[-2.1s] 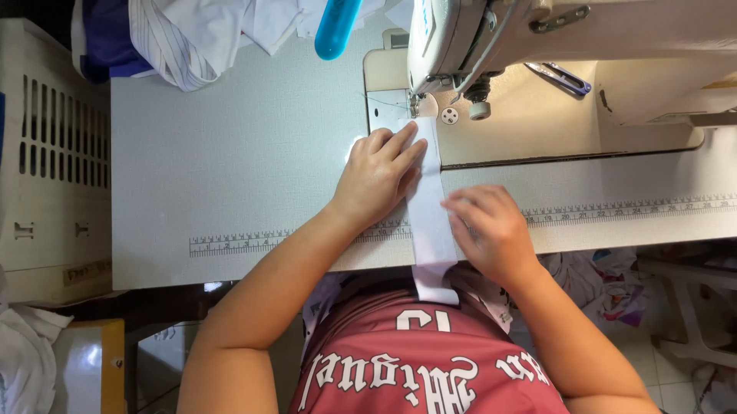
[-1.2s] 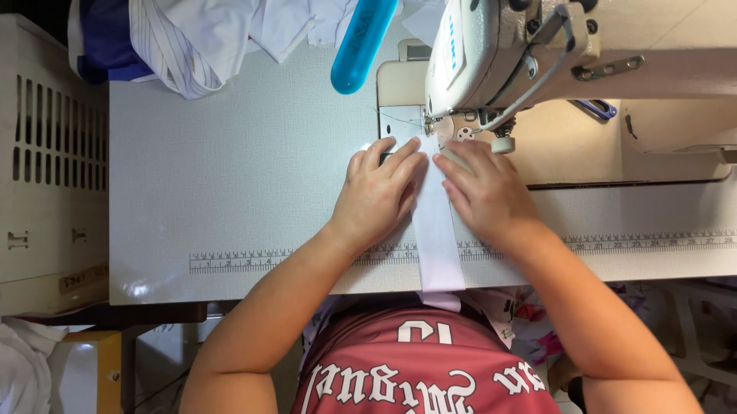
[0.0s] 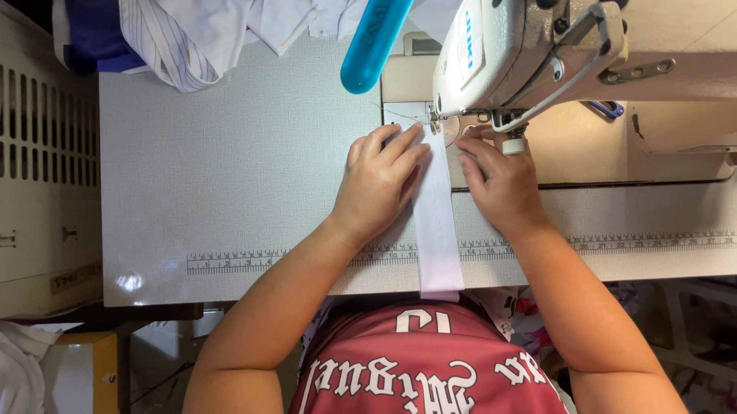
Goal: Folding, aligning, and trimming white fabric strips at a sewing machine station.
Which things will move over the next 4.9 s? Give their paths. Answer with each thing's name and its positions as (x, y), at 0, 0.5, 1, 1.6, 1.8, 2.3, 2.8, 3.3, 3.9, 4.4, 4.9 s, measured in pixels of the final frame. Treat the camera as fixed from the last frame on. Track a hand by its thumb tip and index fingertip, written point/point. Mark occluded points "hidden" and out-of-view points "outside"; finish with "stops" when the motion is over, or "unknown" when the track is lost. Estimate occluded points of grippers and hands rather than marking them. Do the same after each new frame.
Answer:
long white fabric strip: (435, 213) (430, 220) (424, 226) (428, 239) (429, 238) (428, 233) (429, 224) (428, 224) (427, 225) (428, 221) (428, 219)
left hand: (417, 166)/(426, 149) (414, 158)/(409, 144) (401, 164)/(406, 156) (413, 174)/(418, 165) (411, 173)/(413, 164) (413, 169)/(409, 162) (427, 152)/(418, 133) (422, 183)/(422, 171) (427, 184)/(435, 168) (418, 179)/(415, 156) (420, 176)/(420, 157)
right hand: (461, 156)/(457, 141) (462, 196)/(464, 176) (448, 146)/(446, 136) (418, 209)/(432, 183) (426, 199)/(431, 196) (431, 192)/(431, 194) (440, 196)/(436, 180) (454, 162)/(450, 150) (450, 154)/(443, 144) (443, 162)/(439, 148) (449, 154)/(444, 137)

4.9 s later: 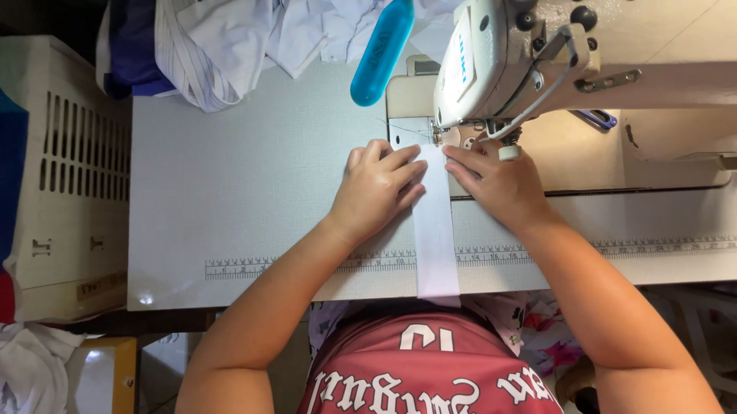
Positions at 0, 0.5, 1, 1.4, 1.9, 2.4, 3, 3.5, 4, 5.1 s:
long white fabric strip: (434, 225) (432, 218) (433, 219) (433, 223) (435, 241) (431, 248) (433, 249) (431, 247) (432, 247) (433, 270)
left hand: (425, 183)/(424, 166) (419, 171)/(421, 154) (420, 170)/(421, 152) (388, 363)/(397, 352) (431, 319)/(429, 302) (436, 313)/(433, 314) (439, 324)/(434, 317) (437, 316)/(435, 311) (423, 307)/(430, 313) (442, 375)/(437, 368)
right hand: (452, 164)/(446, 148) (446, 153)/(441, 134) (473, 198)/(472, 186) (459, 317)/(465, 306) (437, 331)/(441, 331) (436, 341)/(455, 359) (424, 358)/(457, 361) (424, 360)/(456, 357) (439, 323)/(448, 330) (445, 339)/(421, 325)

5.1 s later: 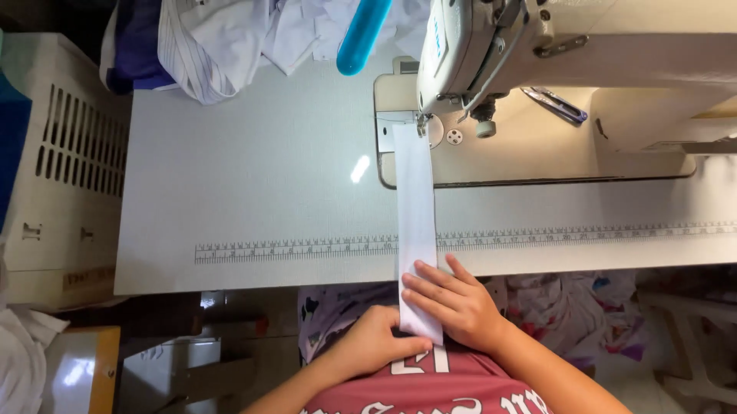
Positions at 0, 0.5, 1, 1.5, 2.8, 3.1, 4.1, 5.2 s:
long white fabric strip: (417, 232) (420, 217) (417, 209) (419, 203) stops
left hand: (428, 345)/(423, 341) (411, 172)/(417, 139) (400, 170)/(401, 126) stops
right hand: (430, 304)/(406, 291) (435, 296)/(408, 286) (432, 300)/(411, 286) (433, 293)/(414, 280) stops

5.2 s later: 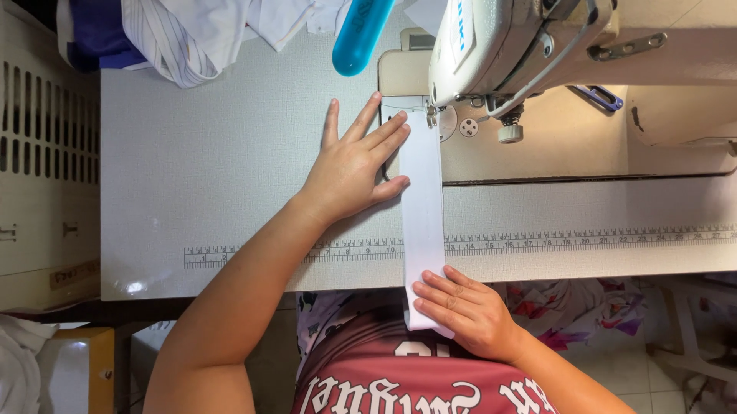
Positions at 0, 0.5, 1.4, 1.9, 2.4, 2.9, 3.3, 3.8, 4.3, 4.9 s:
long white fabric strip: (424, 220) (422, 218) (423, 210) (421, 193) (419, 181) (418, 167) (418, 156) (419, 147) (417, 130) (414, 109)
left hand: (408, 180)/(408, 127) (408, 179)/(408, 125) (407, 169)/(407, 115) (404, 149)/(405, 94) (403, 129)/(404, 75) (401, 111)/(400, 56) (399, 87)/(401, 24) (412, 127)/(413, 76) (410, 107)/(412, 55) (408, 85)/(411, 43)
right hand: (441, 314)/(417, 302) (439, 312)/(417, 300) (440, 303)/(415, 290) (446, 280)/(415, 268) (446, 264)/(411, 251) (437, 244)/(410, 231) (433, 235)/(410, 220) (439, 212)/(410, 202) (441, 201)/(411, 192) (434, 200)/(410, 188)

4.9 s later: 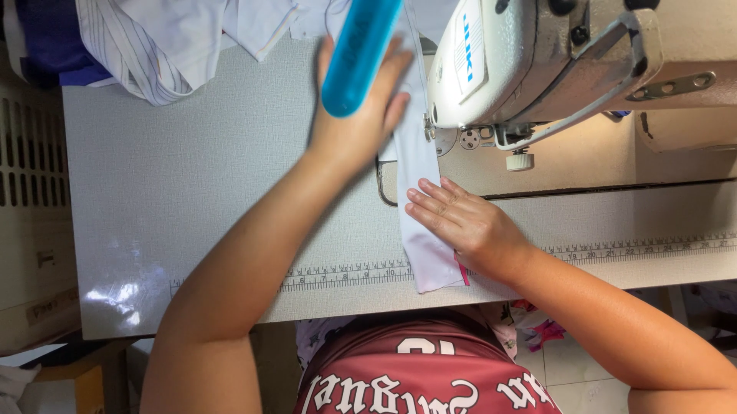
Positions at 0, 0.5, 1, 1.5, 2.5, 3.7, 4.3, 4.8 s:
long white fabric strip: (412, 124) (410, 111) (398, 87) (406, 85) (413, 130) (409, 127) (409, 117) (408, 121)
left hand: (405, 95)/(407, 51) (403, 140)/(408, 83) (374, 54)/(359, 1) outside (432, 235)/(384, 177) (411, 266)/(399, 220) (412, 259)/(404, 247) (423, 232)/(412, 165)
right hand: (437, 223)/(410, 210) (455, 214)/(407, 203) (456, 208)/(407, 199) (440, 214)/(407, 205) (441, 277)/(429, 276) (444, 261)/(449, 237) (441, 260)/(432, 242) (439, 272)/(432, 245)

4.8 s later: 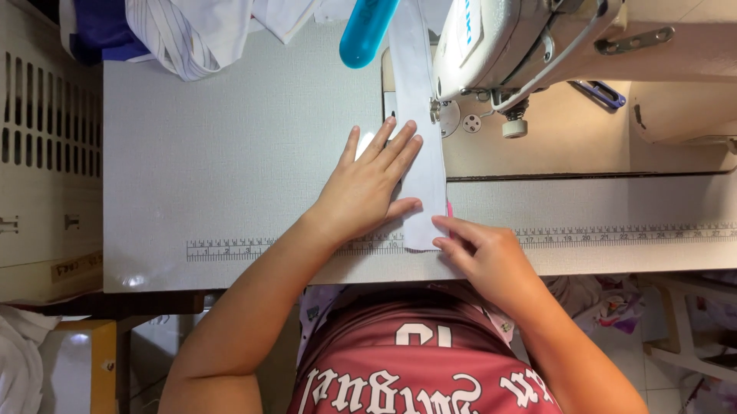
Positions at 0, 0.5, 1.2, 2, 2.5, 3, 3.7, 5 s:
long white fabric strip: (416, 98) (418, 106) (420, 112) (418, 101) (418, 104) (419, 98) stops
left hand: (427, 203)/(418, 141) (416, 253)/(414, 149) (422, 158)/(423, 96) (423, 224)/(427, 170) (414, 284)/(425, 225) (416, 222)/(419, 178) (419, 206)/(417, 98) (421, 200)/(419, 98)
right hand: (440, 241)/(434, 217) (406, 272)/(405, 227) (405, 293)/(409, 236) (412, 289)/(424, 227) (433, 281)/(438, 231) stops

